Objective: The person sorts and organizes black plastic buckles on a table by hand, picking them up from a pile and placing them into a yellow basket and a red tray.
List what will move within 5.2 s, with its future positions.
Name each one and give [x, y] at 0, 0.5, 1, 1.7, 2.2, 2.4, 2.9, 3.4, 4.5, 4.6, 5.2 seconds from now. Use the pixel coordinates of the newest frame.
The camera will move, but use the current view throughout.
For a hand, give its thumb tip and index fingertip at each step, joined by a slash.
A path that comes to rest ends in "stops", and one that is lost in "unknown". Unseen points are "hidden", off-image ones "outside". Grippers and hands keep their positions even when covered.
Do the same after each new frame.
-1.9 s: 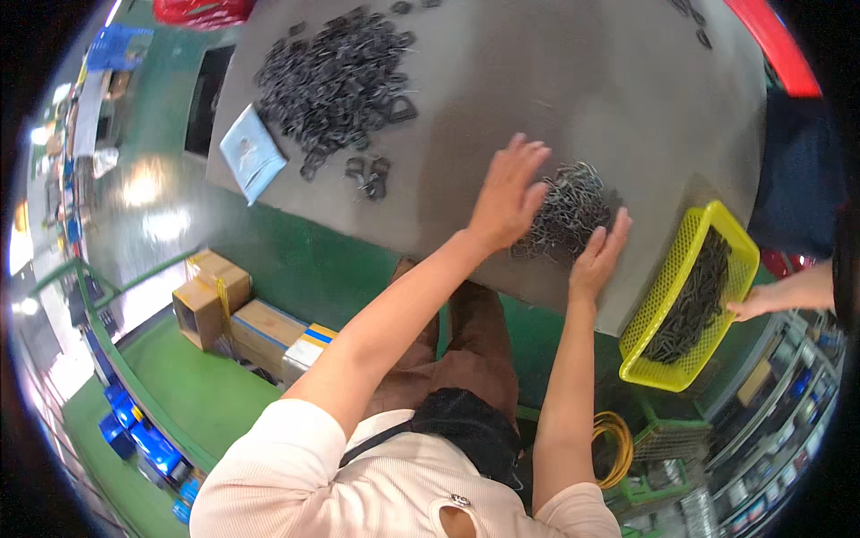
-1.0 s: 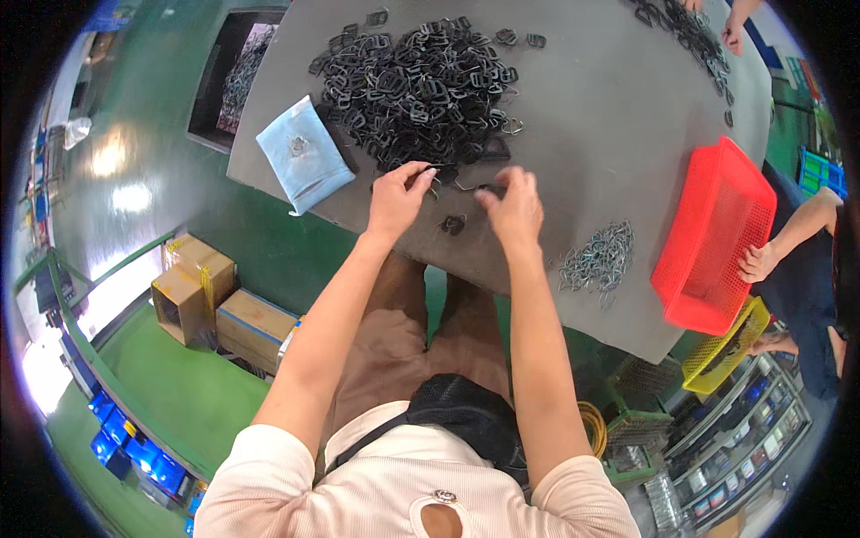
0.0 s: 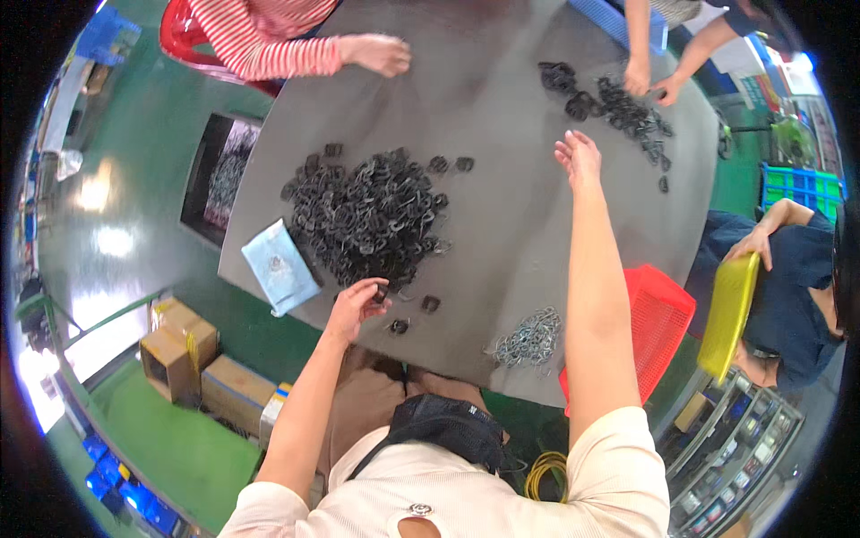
pile of black plastic buckles: [365, 218] [365, 218] [365, 218] [365, 218] [365, 218] [365, 218] [365, 218] [365, 218] [365, 218] [365, 218] [387, 212]
black plastic buckle: [430, 304] [434, 301] [435, 328] [454, 301] [479, 301] [476, 292] [523, 166] [546, 65] [523, 40] [523, 40] hidden
black plastic buckle: [399, 325] [399, 325] [414, 315] [383, 317] [411, 302] [448, 297] hidden hidden hidden hidden hidden
left hand: [373, 285]/[384, 282] [382, 317]/[374, 308] [408, 320]/[404, 309] [390, 297]/[401, 300] [419, 276]/[436, 283] [452, 258]/[475, 275] [514, 142]/[527, 157] [528, 44]/[536, 57] [270, 204]/[268, 194] [265, 210]/[263, 200] [339, 190]/[331, 167]
right hand: [566, 138]/[567, 137] [429, 310]/[443, 294] [439, 317]/[441, 314] [457, 303]/[461, 309] [484, 303]/[485, 307] [483, 298]/[489, 287] [552, 238]/[566, 222] [553, 237]/[574, 225] [548, 220]/[565, 200] [539, 217]/[555, 196] [355, 290]/[340, 275]

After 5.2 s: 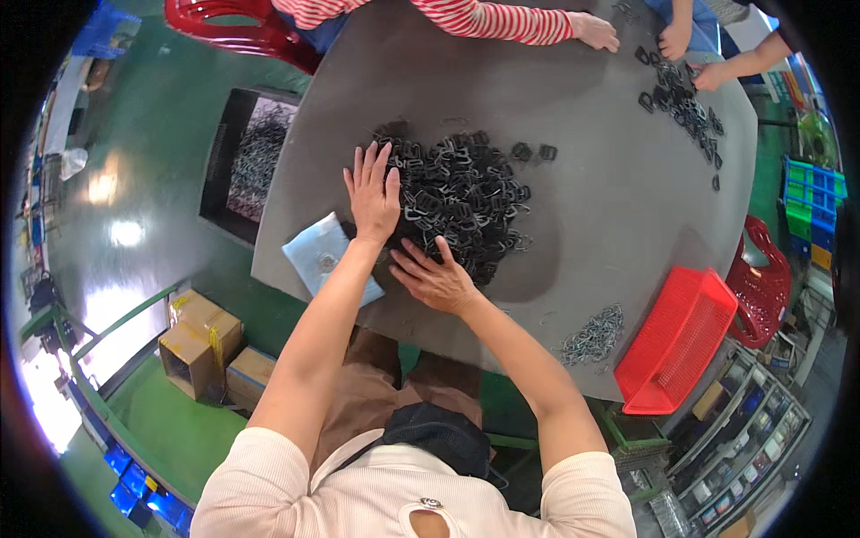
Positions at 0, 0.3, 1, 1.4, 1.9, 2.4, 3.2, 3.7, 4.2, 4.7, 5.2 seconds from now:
light blue pouch: [327, 258] [327, 258] [327, 258] [299, 269] [293, 270] [396, 185] [423, 186] stops
pile of black plastic buckles: [454, 199] [501, 190] [585, 182] [585, 182] [585, 182] [589, 195] stops
left hand: [397, 173]/[386, 145] [462, 160]/[462, 134] [399, 237]/[347, 212] [319, 281]/[269, 263] [309, 287]/[264, 255] [395, 207]/[377, 148] [518, 319]/[541, 292] [517, 268]/[522, 234] [501, 245]/[504, 217] [507, 230]/[506, 214] [500, 230]/[492, 185]
right hand: [411, 285]/[396, 268] [438, 270]/[427, 252] [500, 300]/[486, 279] [374, 292]/[347, 270] [434, 250]/[428, 213] [522, 244]/[526, 214] [585, 350]/[605, 341] [575, 331]/[596, 317] [521, 274]/[530, 261] [556, 263]/[557, 261] [568, 266]/[568, 263]

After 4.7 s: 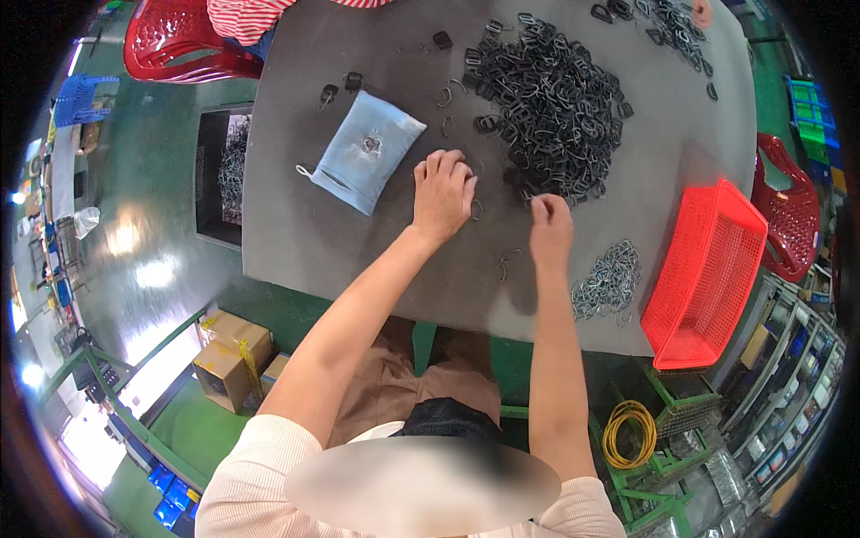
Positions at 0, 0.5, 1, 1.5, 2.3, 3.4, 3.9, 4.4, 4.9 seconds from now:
light blue pouch: [367, 151] [367, 151] [367, 151] [367, 151] [367, 151] [360, 140] [369, 119] stops
pile of silver metal hooks: [607, 281] [607, 281] [607, 281] [607, 281] [545, 281] [391, 251] [390, 247] [365, 234] [290, 212]
left hand: [471, 178]/[466, 162] [465, 180]/[442, 136] [445, 230]/[432, 189] [534, 282]/[545, 242] [566, 276]/[586, 270] [360, 185]/[355, 150] [418, 315]/[362, 272] [423, 260]/[362, 230] [331, 239]/[284, 206]
right hand: [537, 202]/[538, 200] [550, 203]/[551, 200] [577, 251]/[585, 240] [616, 315]/[631, 307] [567, 283]/[589, 276] [568, 278]/[595, 269] [425, 229]/[438, 190] [368, 231]/[360, 200] [282, 209]/[279, 188]

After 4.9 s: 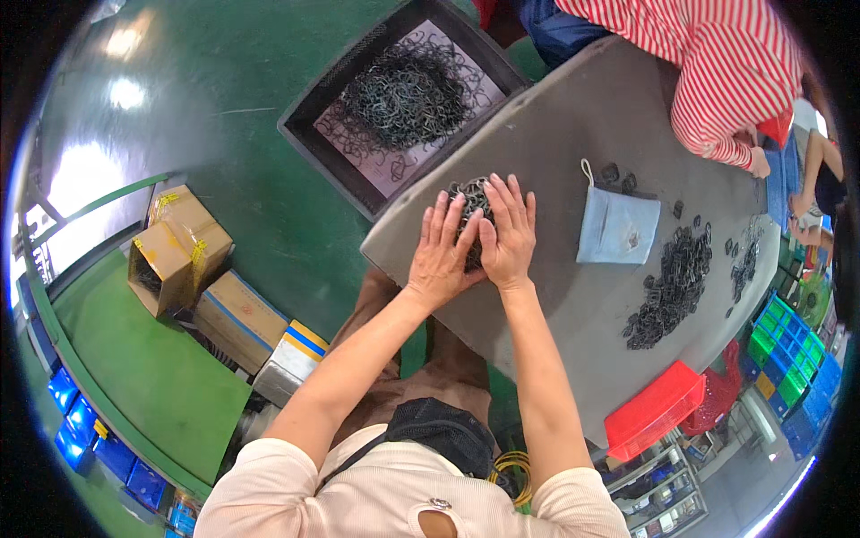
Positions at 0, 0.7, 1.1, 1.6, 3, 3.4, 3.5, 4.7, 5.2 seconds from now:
light blue pouch: [618, 227] [618, 227] [618, 227] [618, 227] [618, 227] [606, 211] [576, 266] [577, 297] [577, 297]
pile of silver metal hooks: [472, 215] [416, 100] stops
left hand: [486, 268]/[478, 209] [467, 264]/[487, 227] [488, 327]/[513, 302] [418, 148]/[393, 110] [540, 221]/[566, 178] [567, 237]/[613, 201] [545, 285]/[582, 246] [659, 251]/[660, 233] [626, 328]/[651, 307]
right hand: [483, 217]/[488, 187] [612, 216]/[627, 187] [597, 418]/[603, 407] [564, 427]/[569, 419] [588, 384]/[592, 375] [625, 326]/[632, 315] [630, 331]/[639, 320] [663, 334]/[673, 330] [644, 328]/[653, 336]

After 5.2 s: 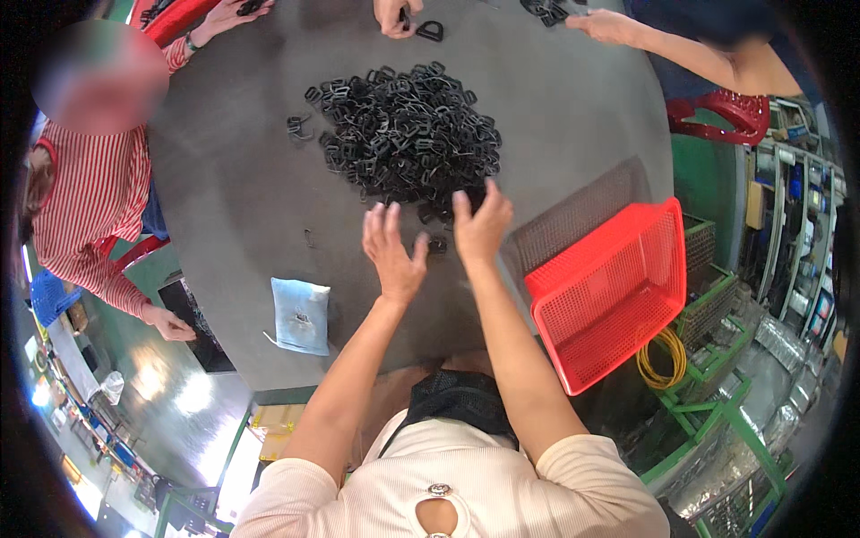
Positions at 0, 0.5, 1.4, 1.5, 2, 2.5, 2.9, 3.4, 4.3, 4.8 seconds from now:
left hand: [421, 236]/[392, 206] [379, 236]/[373, 224] [377, 234]/[374, 224] [376, 234]/[372, 225] [373, 240]/[369, 228] [341, 236]/[343, 224] [309, 234]/[312, 220] [311, 247]/[307, 226] [348, 240]/[349, 226] [439, 209]/[426, 202]
right hand: [458, 196]/[492, 179] [454, 226]/[454, 216] [572, 279]/[601, 256] [545, 261]/[565, 234] [386, 229]/[386, 212] [398, 212]/[403, 181] [378, 198]/[375, 192] [429, 240]/[428, 230] [439, 230]/[435, 219] [449, 182]/[473, 177]

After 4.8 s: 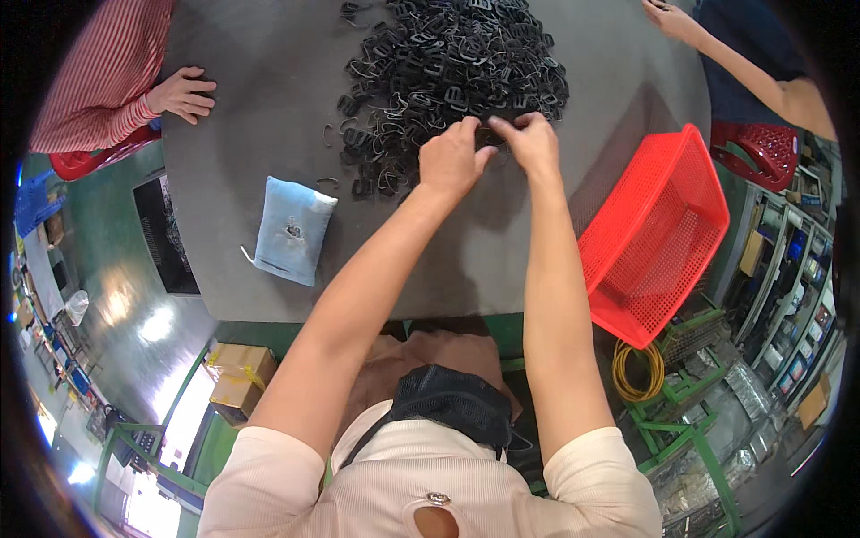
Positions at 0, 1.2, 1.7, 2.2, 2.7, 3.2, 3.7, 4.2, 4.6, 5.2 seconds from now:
left hand: [486, 142]/[473, 132] [368, 158]/[370, 152] [348, 64]/[345, 68] [371, 120]/[357, 112] [322, 109]/[327, 115] [348, 181]/[332, 173] [317, 153]/[316, 159] [326, 152]/[334, 154] [318, 148]/[310, 161] [334, 144]/[328, 132]
right hand: [499, 122]/[522, 126] [483, 183]/[488, 183] [368, 111]/[378, 94] [423, 142]/[420, 144] [408, 122]/[424, 117] [393, 151]/[409, 132] [426, 139]/[439, 140] [392, 119]/[397, 112] [366, 156]/[382, 139] [430, 142]/[439, 143]

